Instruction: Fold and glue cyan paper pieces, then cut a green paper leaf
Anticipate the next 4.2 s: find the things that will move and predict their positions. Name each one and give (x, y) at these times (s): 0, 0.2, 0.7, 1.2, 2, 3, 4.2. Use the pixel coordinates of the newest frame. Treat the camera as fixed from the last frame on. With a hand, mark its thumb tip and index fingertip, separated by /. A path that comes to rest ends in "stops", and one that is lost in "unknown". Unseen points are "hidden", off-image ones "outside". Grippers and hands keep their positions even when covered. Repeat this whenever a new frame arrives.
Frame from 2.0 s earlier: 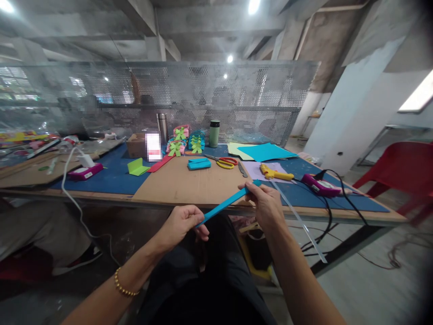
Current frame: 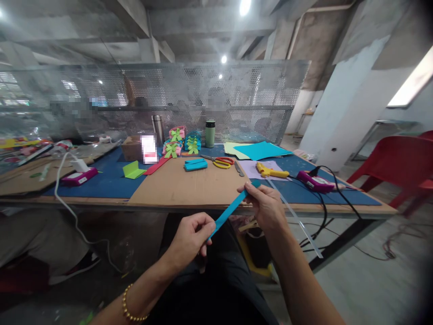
long cyan paper strip: (232, 209) (233, 208) (233, 205) (226, 190) (211, 192) (213, 192) (209, 192)
left hand: (219, 223)/(214, 234) (222, 221)/(220, 228) (222, 217)/(222, 223) (205, 197)/(200, 208) (195, 191)/(189, 192) (197, 188)/(197, 187) (234, 210)/(224, 190)
right hand: (244, 182)/(244, 193) (245, 183)/(245, 195) (243, 185)/(243, 198) (239, 177)/(237, 186) (206, 194)/(202, 192) (223, 195)/(224, 197) (224, 197)/(224, 197)

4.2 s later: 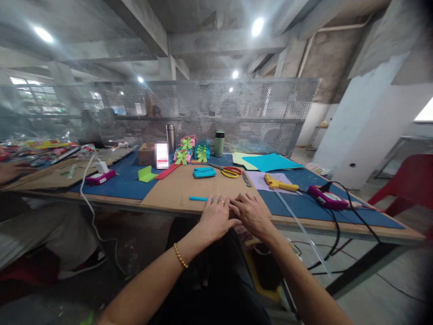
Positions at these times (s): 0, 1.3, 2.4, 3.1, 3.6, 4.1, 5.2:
left hand: (240, 220)/(231, 200) (227, 223)/(229, 203) (215, 209)/(206, 194) (217, 199)/(219, 199) stops
right hand: (230, 206)/(231, 206) (237, 211)/(246, 213) (223, 218)/(226, 204) (277, 184)/(273, 181) (277, 189)/(283, 176) (287, 180)/(283, 180) (296, 166)/(305, 181)

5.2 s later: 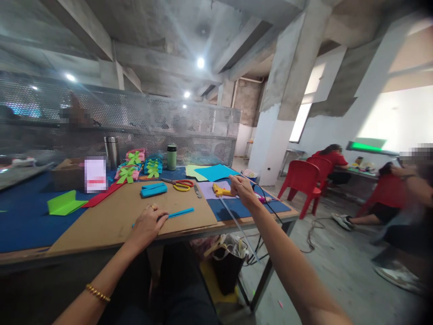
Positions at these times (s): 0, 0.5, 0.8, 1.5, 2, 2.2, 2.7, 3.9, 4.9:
yellow hot glue gun: (221, 191) (221, 191) (221, 191) (220, 190) (229, 184) (227, 192) (225, 199) (195, 208) (196, 206)
right hand: (228, 175)/(236, 186) (233, 184)/(237, 192) (230, 178)/(235, 189) (222, 194)/(223, 193) (231, 187)/(225, 190) (232, 196)/(225, 198) (230, 202)/(220, 208) (197, 215)/(200, 222) (199, 212)/(200, 217)

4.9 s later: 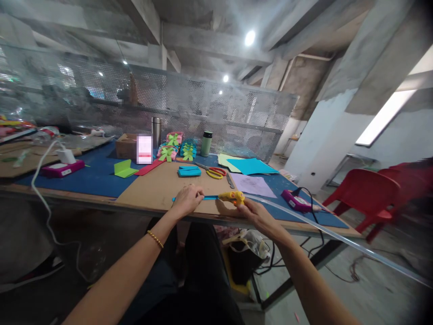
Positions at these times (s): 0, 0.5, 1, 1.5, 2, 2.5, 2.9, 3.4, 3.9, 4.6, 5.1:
yellow hot glue gun: (234, 197) (236, 197) (242, 197) (240, 198) (224, 197) (224, 196) (216, 194) (216, 194) (211, 193) (197, 193) (193, 192)
left hand: (201, 197)/(203, 197) (202, 196)/(203, 197) (202, 197)/(203, 198) (202, 196)/(203, 197) (199, 196)/(202, 196) (184, 195)/(187, 197) (179, 196)/(180, 199) (179, 195)/(180, 198) (172, 196)/(175, 197) stops
right hand: (237, 203)/(235, 208) (240, 203)/(238, 209) (245, 203)/(246, 212) (243, 203)/(244, 212) (228, 202)/(229, 210) (227, 202)/(225, 208) (219, 200)/(222, 210) (220, 199)/(220, 208) (214, 198)/(215, 207) (201, 199)/(206, 209) (196, 198)/(198, 206)

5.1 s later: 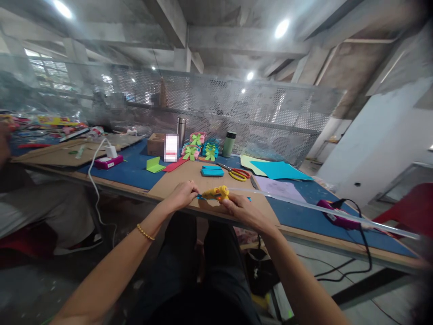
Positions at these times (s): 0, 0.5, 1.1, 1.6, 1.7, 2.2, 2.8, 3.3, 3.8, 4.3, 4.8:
yellow hot glue gun: (219, 192) (219, 192) (219, 193) (223, 194) (229, 193) (256, 195) (313, 202) (292, 199) (301, 204) stops
left hand: (196, 193)/(200, 195) (196, 194)/(200, 196) (196, 194)/(200, 196) (196, 193)/(199, 196) (195, 194)/(199, 195) (194, 198)/(197, 201) (195, 197)/(198, 200) (196, 191)/(202, 186) (207, 194)/(213, 197) (210, 197)/(214, 199) (221, 199)/(224, 201)
right hand: (222, 199)/(222, 207) (221, 199)/(220, 207) (222, 199)/(221, 207) (226, 201)/(230, 211) (231, 200)/(236, 211) (260, 202)/(257, 213) (309, 204)/(305, 206) (295, 195)/(299, 188) (233, 194)/(225, 195) (233, 201)/(229, 205) (236, 199)/(228, 202)

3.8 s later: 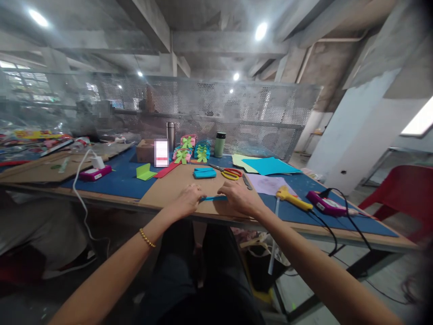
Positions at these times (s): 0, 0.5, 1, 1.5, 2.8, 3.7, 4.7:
left hand: (200, 197)/(207, 199) (203, 199)/(207, 201) (215, 201)/(217, 202) (212, 200)/(217, 203) (216, 201)/(221, 201) (201, 198)/(207, 201) (188, 200)/(198, 198)
right hand: (226, 194)/(218, 196) (227, 201)/(223, 205) (229, 199)/(222, 203) (240, 193)/(231, 196) (231, 196)/(223, 197) (225, 192)/(222, 191) (220, 198)/(212, 196)

